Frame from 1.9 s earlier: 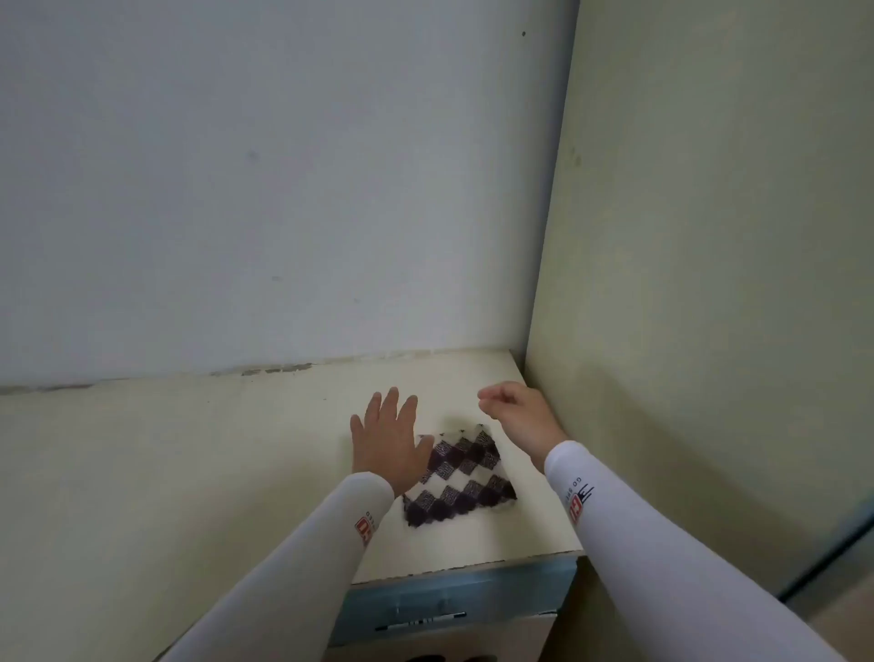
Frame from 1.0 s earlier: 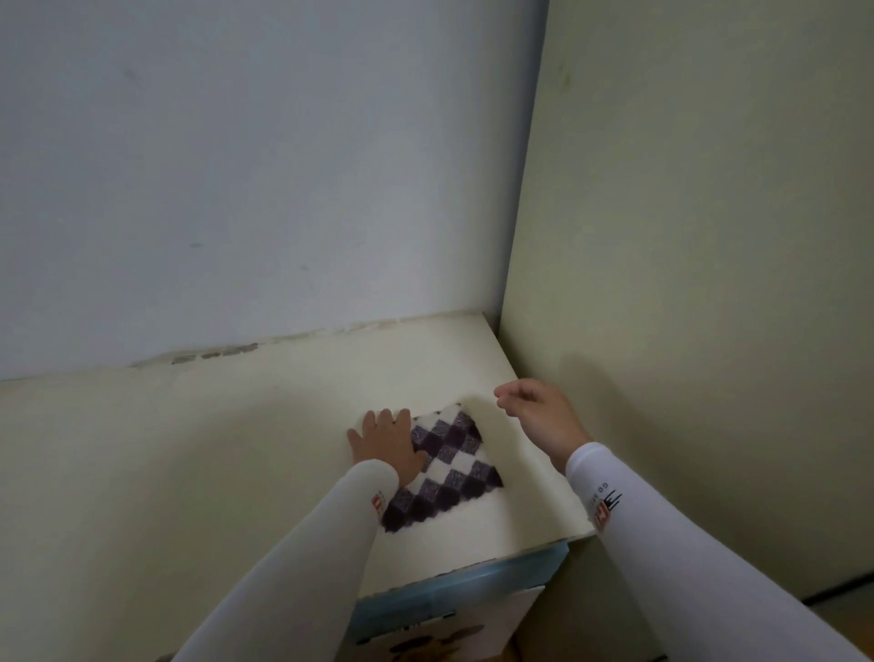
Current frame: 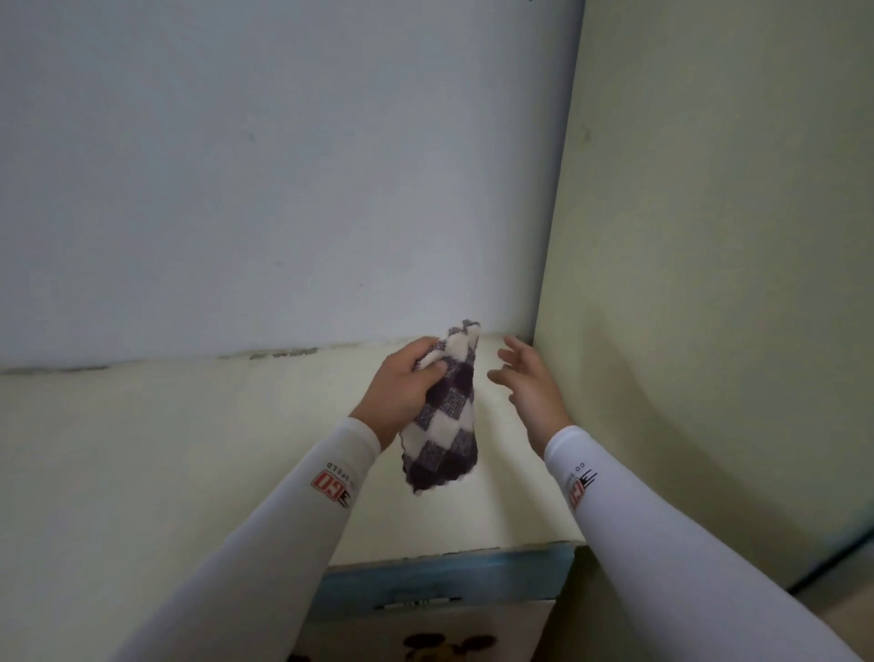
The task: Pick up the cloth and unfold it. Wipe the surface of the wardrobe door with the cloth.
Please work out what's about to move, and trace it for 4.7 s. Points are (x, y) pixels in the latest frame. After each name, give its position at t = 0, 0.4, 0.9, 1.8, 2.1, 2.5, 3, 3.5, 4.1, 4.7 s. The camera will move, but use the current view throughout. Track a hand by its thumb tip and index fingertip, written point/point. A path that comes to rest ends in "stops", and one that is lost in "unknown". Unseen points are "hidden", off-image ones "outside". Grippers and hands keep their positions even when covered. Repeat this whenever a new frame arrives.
purple and white checkered cloth: (442, 412) (485, 466) (474, 583) hidden hidden hidden hidden hidden hidden hidden
left hand: (447, 358)/(462, 352) (455, 394)/(444, 363) (442, 411)/(428, 448) outside outside unknown
right hand: (489, 371)/(500, 337) (485, 403)/(480, 398) (513, 421)/(479, 435) outside unknown

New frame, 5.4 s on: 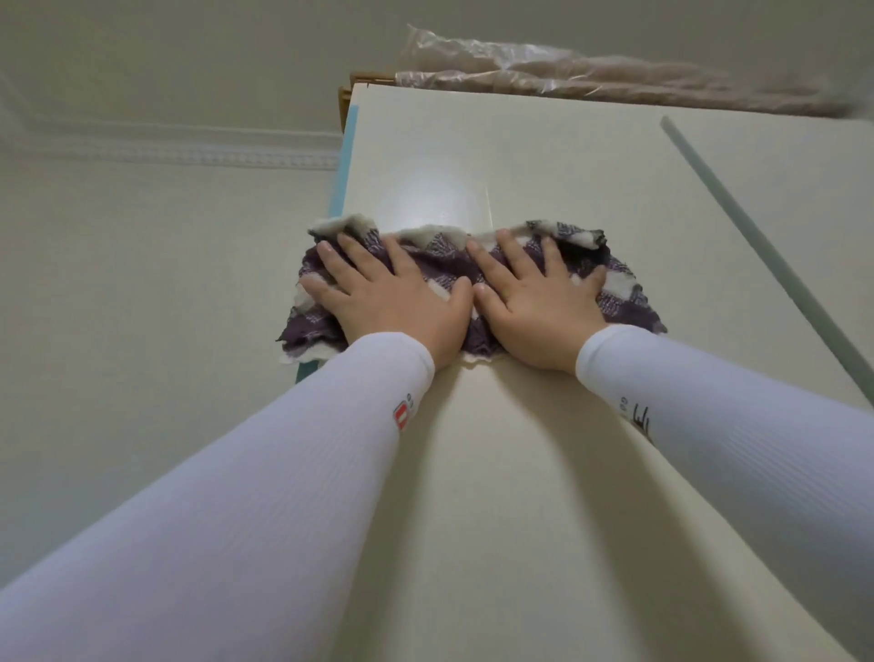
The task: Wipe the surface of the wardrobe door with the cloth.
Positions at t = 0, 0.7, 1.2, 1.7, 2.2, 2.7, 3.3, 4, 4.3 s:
purple and white checkered cloth: (468, 289) (465, 223) (647, 219) (449, 194) (449, 192) (620, 224) (601, 314) (474, 528) (475, 566)
left hand: (458, 273)/(378, 226) (463, 213)/(428, 199) (672, 209)/(632, 178) (437, 186)/(396, 156) (443, 191)/(414, 156) (638, 223)/(595, 177) (608, 318)/(548, 255) (467, 559)/(396, 463) (491, 619)/(400, 473)
right hand: (475, 279)/(467, 232) (468, 216)/(456, 182) (663, 211)/(662, 180) (464, 182)/(459, 153) (455, 186)/(452, 151) (630, 216)/(629, 181) (612, 306)/(605, 256) (476, 530)/(458, 441) (452, 525)/(452, 435)

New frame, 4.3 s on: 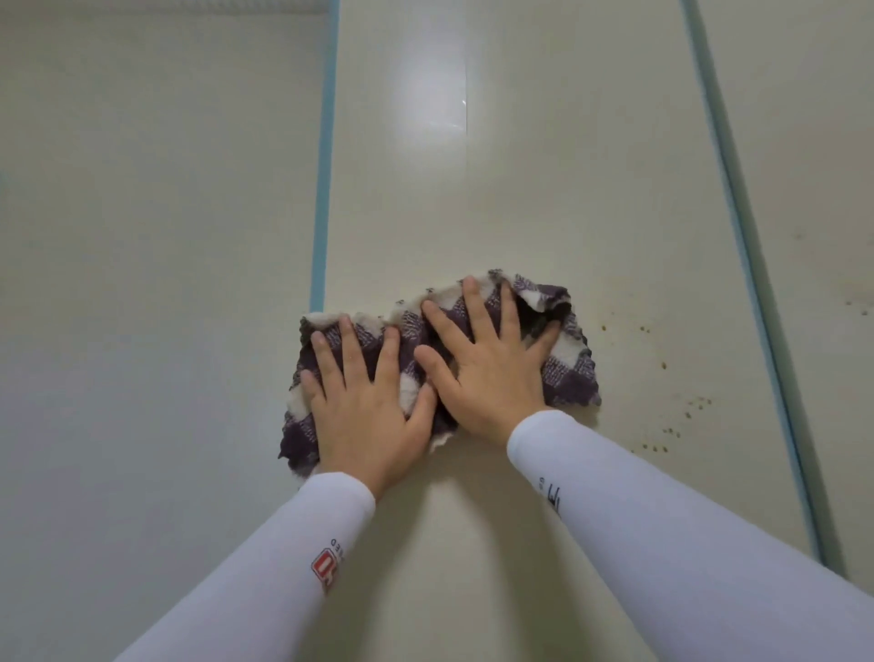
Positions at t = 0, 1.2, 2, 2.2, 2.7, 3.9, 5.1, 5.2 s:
purple and white checkered cloth: (430, 366) (649, 541) (567, 275) (619, 297) (632, 499) outside outside outside
left hand: (431, 384)/(388, 317) (659, 573)/(602, 475) (575, 299)/(536, 217) (638, 314)/(598, 230) (646, 532)/(616, 423) outside outside outside
right hand: (417, 344)/(421, 294) (659, 532)/(642, 474) (578, 278)/(584, 221) (635, 298)/(649, 244) (650, 514)/(680, 459) outside outside outside

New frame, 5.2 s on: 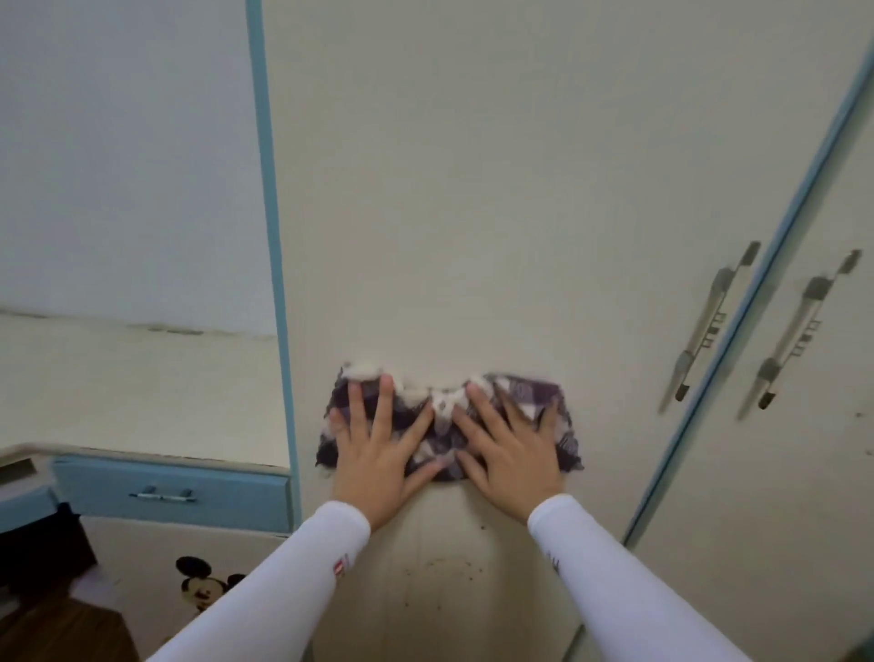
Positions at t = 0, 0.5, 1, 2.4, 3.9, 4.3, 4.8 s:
purple and white checkered cloth: (445, 431) (590, 467) (573, 443) (343, 464) (479, 566) (365, 557) (399, 558)
left hand: (442, 450)/(429, 389) (578, 480)/(589, 430) (555, 461)/(548, 403) (265, 477)/(289, 467) (366, 515)/(327, 474) (352, 539)/(321, 498) (364, 548)/(323, 508)
right hand: (460, 444)/(455, 397) (605, 481)/(606, 450) (589, 437)/(594, 389) (288, 472)/(290, 429) (439, 556)/(480, 515) (306, 568)/(313, 521) (369, 571)/(362, 531)

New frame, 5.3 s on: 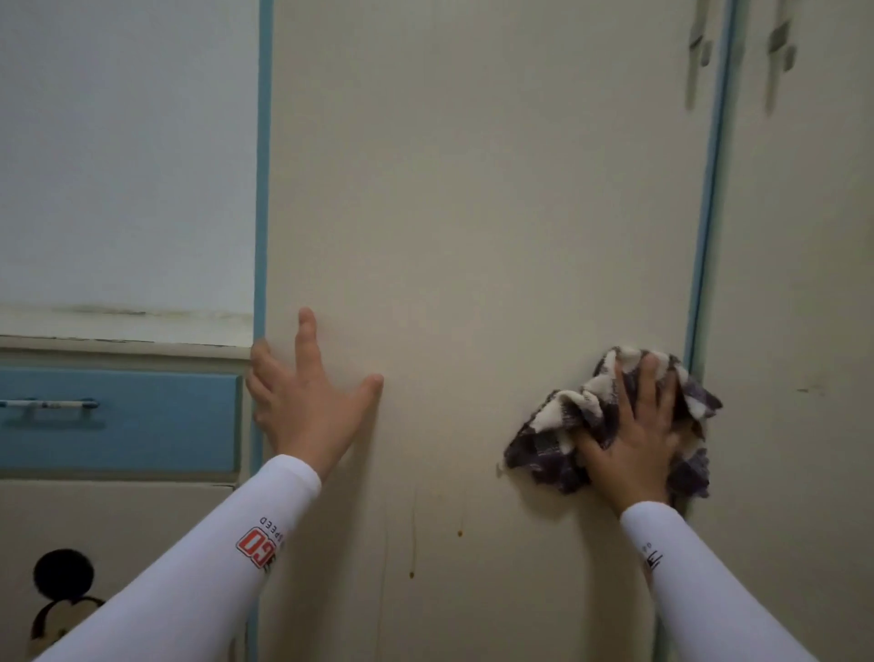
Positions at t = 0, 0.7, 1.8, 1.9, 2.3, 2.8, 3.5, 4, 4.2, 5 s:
purple and white checkered cloth: (617, 426) (364, 482) (620, 445) (598, 416) (343, 444) (384, 333) (623, 549) (508, 599) (388, 600) outside
left hand: (376, 367)/(300, 303) (313, 369)/(278, 319) (352, 439)/(309, 405) (337, 438)/(307, 405) (254, 433)/(209, 385) (372, 389)/(323, 329) (379, 420)/(333, 362) (294, 529)/(279, 476) (274, 533)/(268, 486) (315, 650)/(278, 584)
right hand: (566, 414)/(607, 356) (298, 516)/(309, 427) (568, 422)/(628, 375) (541, 396)/(602, 347) (298, 485)/(281, 405) (348, 364)/(336, 301) (576, 533)/(604, 476) (463, 633)/(474, 536) (335, 646)/(343, 538) unknown

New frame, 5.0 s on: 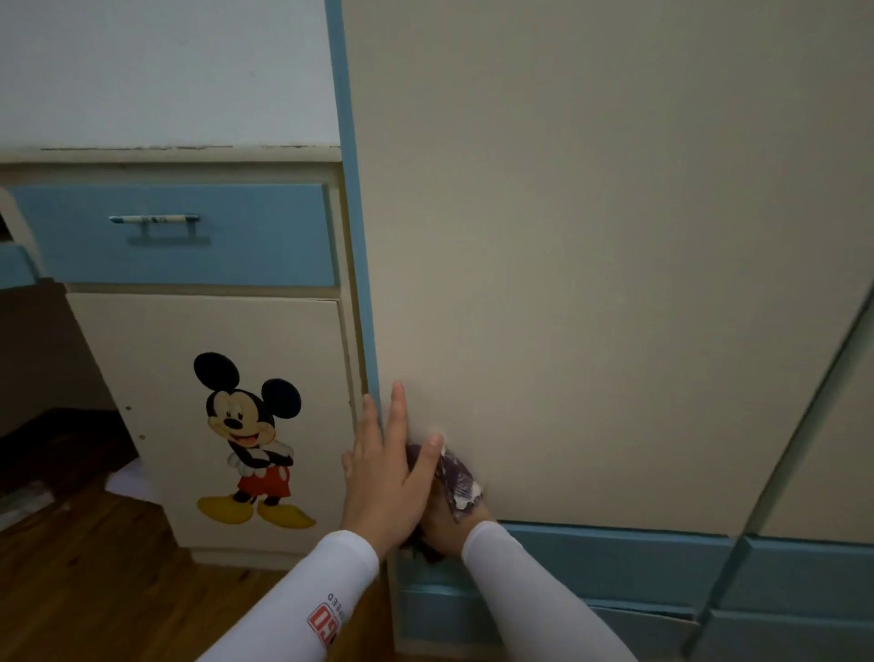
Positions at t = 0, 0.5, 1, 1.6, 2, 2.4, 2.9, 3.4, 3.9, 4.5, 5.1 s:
purple and white checkered cloth: (529, 468) (544, 504) (725, 539) (813, 307) (633, 445) (448, 490) (421, 396) (620, 309) (802, 248) (419, 216) (869, 116)
left hand: (435, 428)/(393, 375) (459, 432)/(397, 386) (457, 444)/(395, 391) (459, 449)/(399, 391) (439, 437)/(402, 390) (408, 427)/(386, 381) (417, 389)/(378, 334) (460, 326)/(394, 277) (472, 315)/(413, 279) (428, 244)/(348, 189) (530, 157)/(483, 93)

